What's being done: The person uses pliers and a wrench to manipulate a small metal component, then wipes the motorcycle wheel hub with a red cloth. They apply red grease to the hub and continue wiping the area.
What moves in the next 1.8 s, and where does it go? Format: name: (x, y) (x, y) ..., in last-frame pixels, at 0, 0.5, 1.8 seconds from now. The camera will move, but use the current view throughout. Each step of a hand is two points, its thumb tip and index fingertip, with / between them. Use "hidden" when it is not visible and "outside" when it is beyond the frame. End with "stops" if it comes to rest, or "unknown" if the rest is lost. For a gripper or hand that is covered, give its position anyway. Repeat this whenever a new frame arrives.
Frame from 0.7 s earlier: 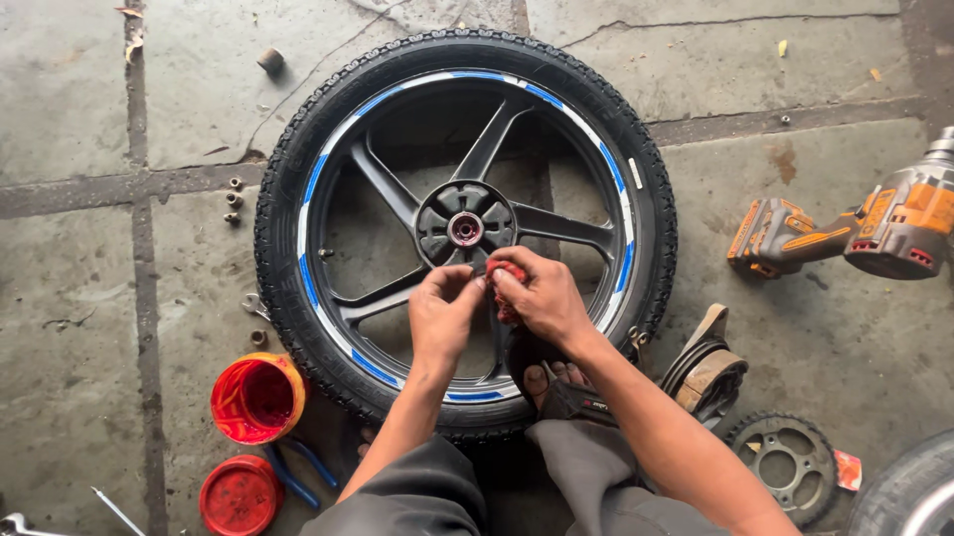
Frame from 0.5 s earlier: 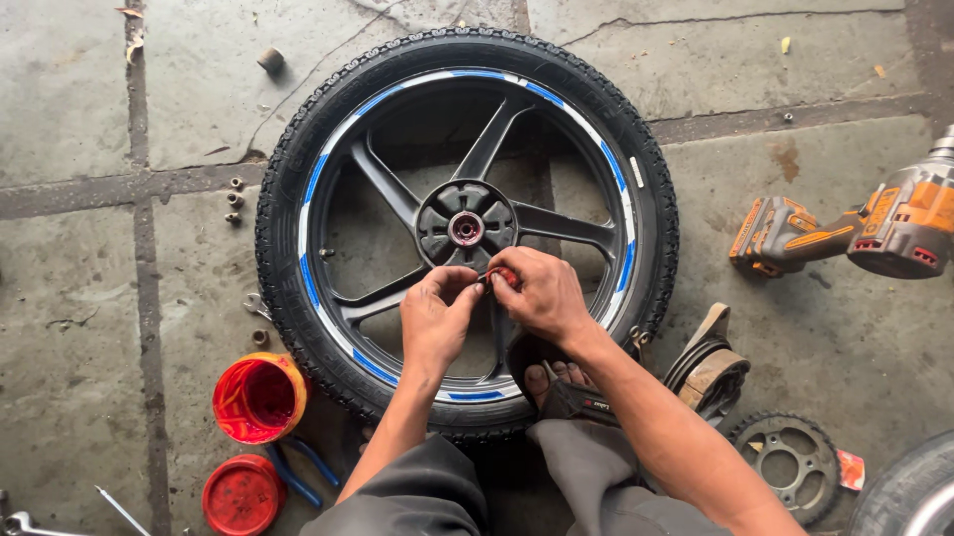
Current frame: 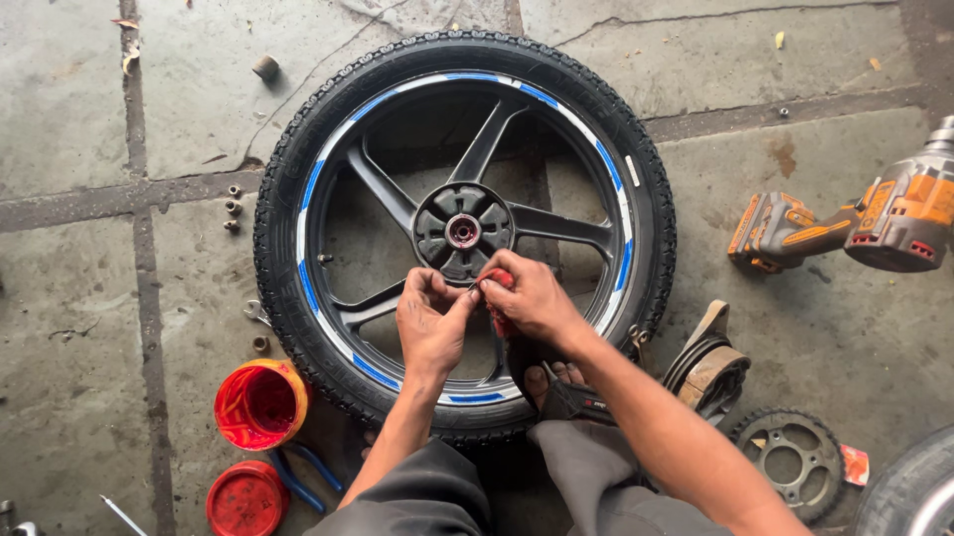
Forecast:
left hand: (475, 289)/(446, 285) (470, 282)/(468, 278) (456, 238)/(455, 234)
right hand: (482, 282)/(484, 279) (493, 281)/(494, 274) (491, 304)/(484, 292)

